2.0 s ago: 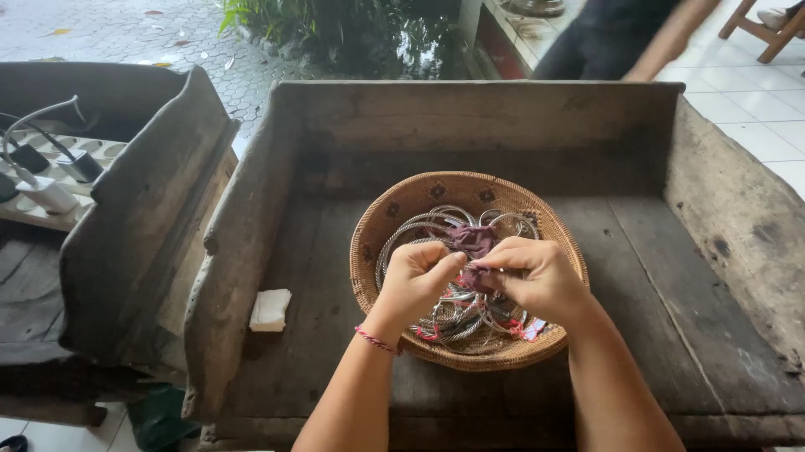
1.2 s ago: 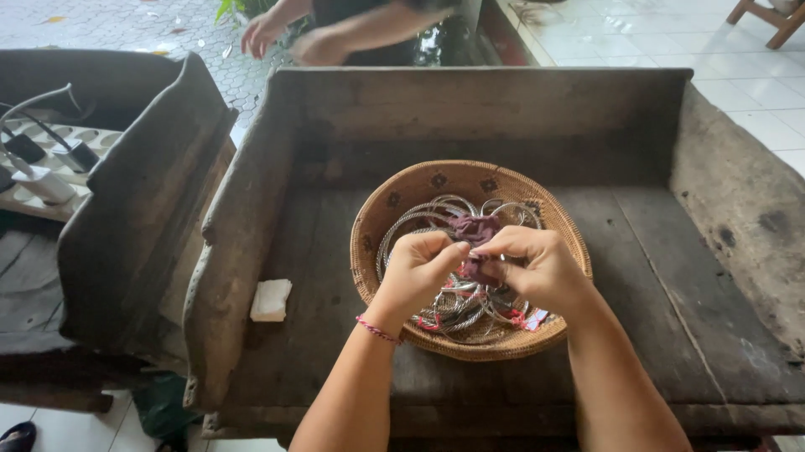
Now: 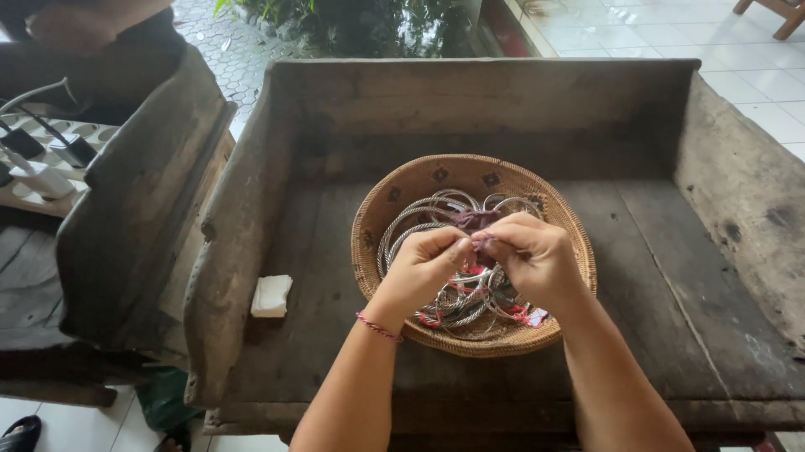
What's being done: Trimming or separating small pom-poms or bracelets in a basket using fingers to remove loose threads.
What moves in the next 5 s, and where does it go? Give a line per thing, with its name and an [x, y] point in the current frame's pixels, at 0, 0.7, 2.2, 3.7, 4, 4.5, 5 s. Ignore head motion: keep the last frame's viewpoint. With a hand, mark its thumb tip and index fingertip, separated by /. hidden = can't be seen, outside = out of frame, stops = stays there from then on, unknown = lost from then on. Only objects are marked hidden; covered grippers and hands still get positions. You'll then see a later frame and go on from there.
small purple cloth: [485, 250] [501, 232] [503, 235] [486, 254] [479, 255] stops
left hand: [469, 243]/[482, 251] [467, 235]/[472, 255] [463, 231]/[471, 252] [456, 230]/[444, 264] [459, 235]/[447, 266] [458, 233]/[451, 261] [453, 226]/[448, 259]
right hand: [481, 243]/[477, 243] [502, 223]/[496, 235] [499, 228]/[490, 242] [483, 247]/[480, 256] [480, 249]/[484, 261] [481, 252]/[479, 251] [476, 245]/[476, 252]

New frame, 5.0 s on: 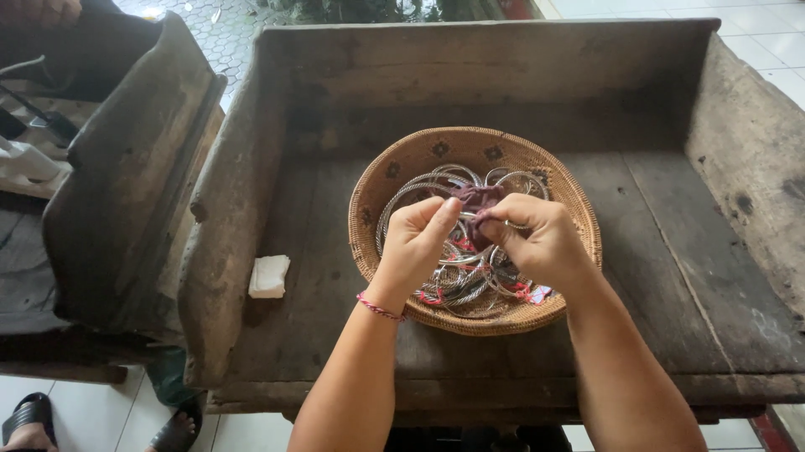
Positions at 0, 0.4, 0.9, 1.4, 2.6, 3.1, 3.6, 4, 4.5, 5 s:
left hand: [454, 204]/[449, 238] [463, 213]/[451, 246] [466, 218]/[452, 250] [464, 215]/[456, 245] [457, 218]/[459, 235] [454, 218]/[455, 236] [457, 220]/[457, 239] [456, 218]/[458, 236] [459, 220]/[461, 237] [476, 222]/[469, 239]

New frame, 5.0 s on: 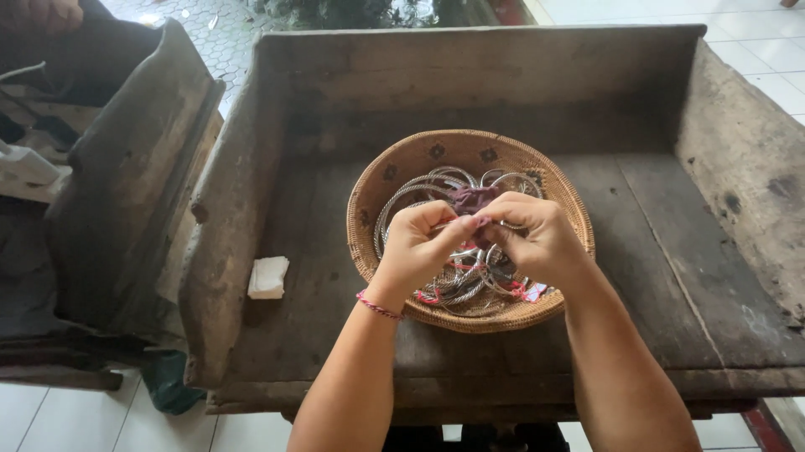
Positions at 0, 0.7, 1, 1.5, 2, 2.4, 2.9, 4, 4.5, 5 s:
silver bangle: [473, 225] [470, 222] [461, 212] [459, 209] [465, 217] stops
left hand: [472, 221]/[466, 238] [462, 217]/[453, 242] [448, 206]/[443, 231] [443, 202]/[443, 225] [455, 211]/[448, 236] [452, 210]/[445, 236] [455, 214]/[449, 239] stops

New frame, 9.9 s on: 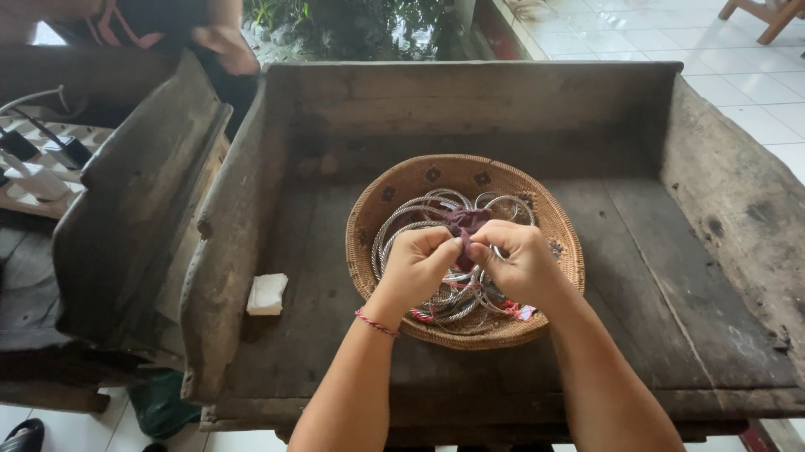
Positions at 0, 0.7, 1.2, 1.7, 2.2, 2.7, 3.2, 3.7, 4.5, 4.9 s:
left hand: [458, 243]/[454, 264] [446, 233]/[442, 256] [453, 241]/[455, 255] [449, 242]/[443, 264] [460, 241]/[446, 265] [457, 237]/[443, 267] [451, 234]/[435, 265] stops

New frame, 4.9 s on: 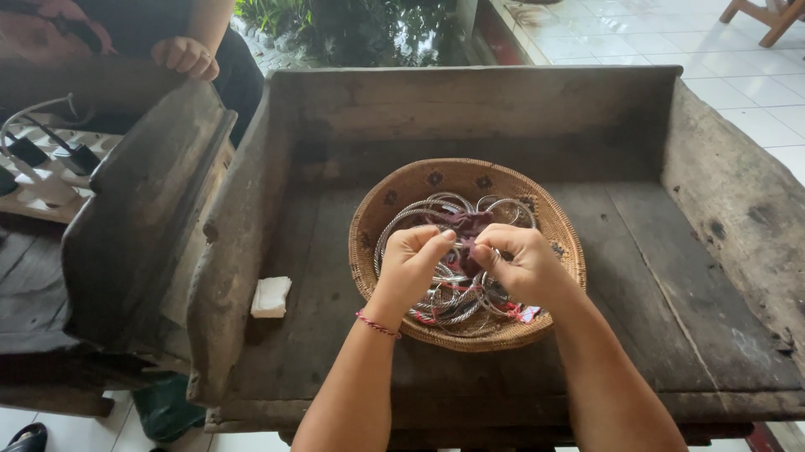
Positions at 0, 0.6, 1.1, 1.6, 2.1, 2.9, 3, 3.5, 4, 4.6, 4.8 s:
left hand: [452, 234]/[437, 264] [452, 234]/[436, 263] [443, 227]/[431, 259] [445, 227]/[434, 258] [448, 229]/[436, 257] [437, 224]/[425, 255] [439, 227]/[428, 257] [454, 231]/[440, 259] stops

